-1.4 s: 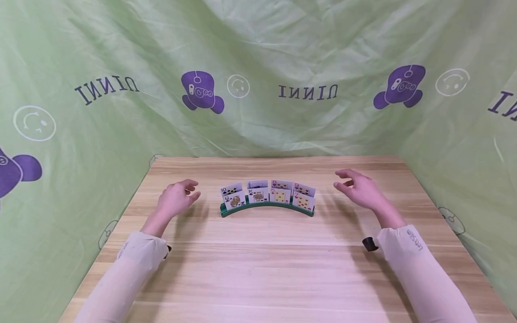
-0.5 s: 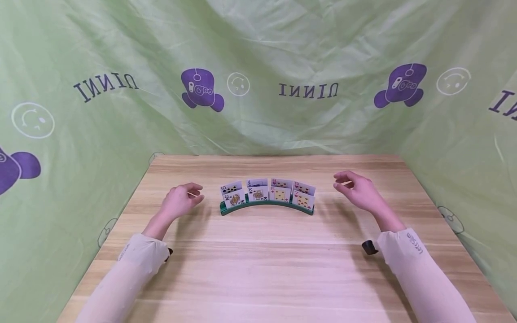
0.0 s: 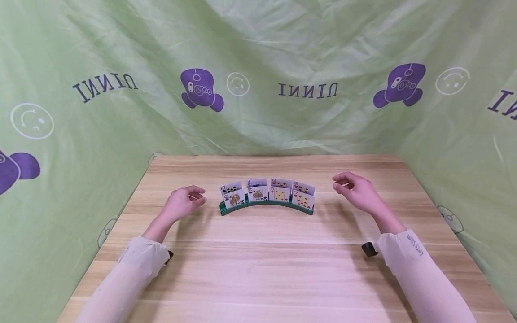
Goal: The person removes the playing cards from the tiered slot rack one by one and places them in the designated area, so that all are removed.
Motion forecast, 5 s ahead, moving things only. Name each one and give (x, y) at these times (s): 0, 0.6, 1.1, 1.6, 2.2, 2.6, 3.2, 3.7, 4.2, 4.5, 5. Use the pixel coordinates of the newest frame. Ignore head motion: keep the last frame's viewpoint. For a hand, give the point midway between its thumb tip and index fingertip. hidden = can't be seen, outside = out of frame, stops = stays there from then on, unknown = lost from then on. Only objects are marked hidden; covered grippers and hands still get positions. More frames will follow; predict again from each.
left hand: (203, 196) (206, 201) (208, 203) (211, 206) (213, 207) (215, 208) (219, 208) stops
right hand: (335, 183) (334, 187) (333, 191) (330, 194) (324, 198) (322, 199) (319, 199) (318, 199) stops

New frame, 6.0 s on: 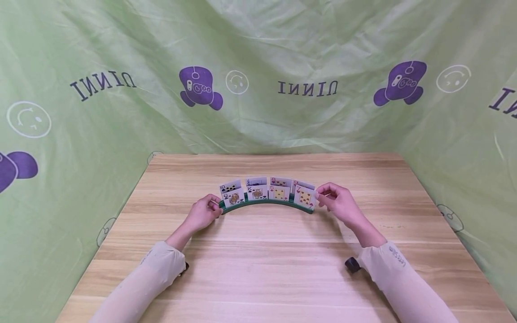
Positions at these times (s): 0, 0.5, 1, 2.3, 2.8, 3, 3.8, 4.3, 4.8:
seven of hearts playing card: (305, 198) (311, 203) (321, 204) (333, 197) (332, 196) (331, 196) (330, 196) (321, 197) (321, 197)
right hand: (317, 195) (322, 194) (332, 192) (343, 184) (341, 184) stops

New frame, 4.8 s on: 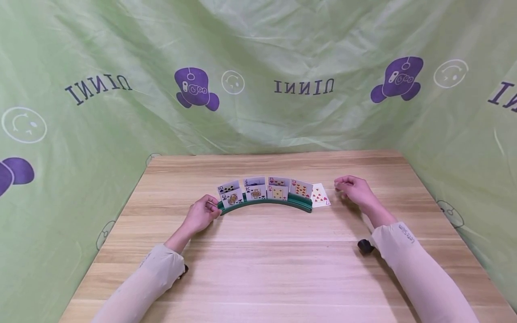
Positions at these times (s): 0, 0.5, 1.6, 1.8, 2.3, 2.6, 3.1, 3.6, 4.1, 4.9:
nine of hearts playing card: (301, 189) (301, 189) (301, 189) (301, 189) (301, 189) (301, 189) (301, 188) (300, 189) (303, 188) (312, 185)
right hand: (338, 183) (336, 184) (327, 187) (325, 188) (320, 188) (317, 188) (314, 189) (313, 188) (314, 186) (323, 179)

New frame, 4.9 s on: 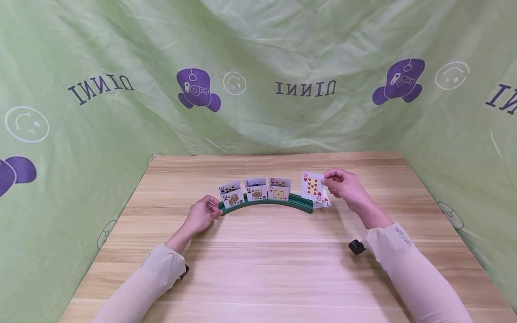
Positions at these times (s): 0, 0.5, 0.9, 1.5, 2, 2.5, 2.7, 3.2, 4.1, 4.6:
nine of hearts playing card: (313, 187) (319, 187) (326, 187) (335, 189) (340, 191) (340, 194) (339, 196) (340, 202) stops
right hand: (324, 180) (331, 177) (336, 176) (342, 177) (347, 178) (347, 183) (346, 184) (350, 185) (345, 183) (338, 184)

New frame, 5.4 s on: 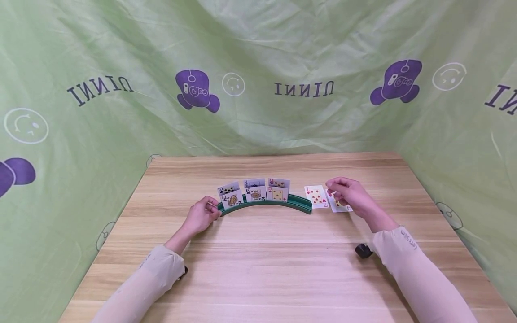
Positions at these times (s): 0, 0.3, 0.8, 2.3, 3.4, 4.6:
right hand: (329, 186) (326, 188) (320, 189) (302, 192) (291, 192) (290, 193)

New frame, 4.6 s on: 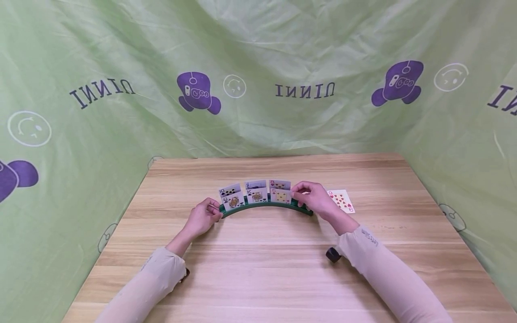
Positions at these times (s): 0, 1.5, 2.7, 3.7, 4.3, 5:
five of diamonds playing card: (281, 196) (304, 201) (324, 194) (341, 193) (345, 191) (353, 194)
right hand: (292, 194) (311, 188) (333, 182) (350, 180) (355, 180) (360, 181)

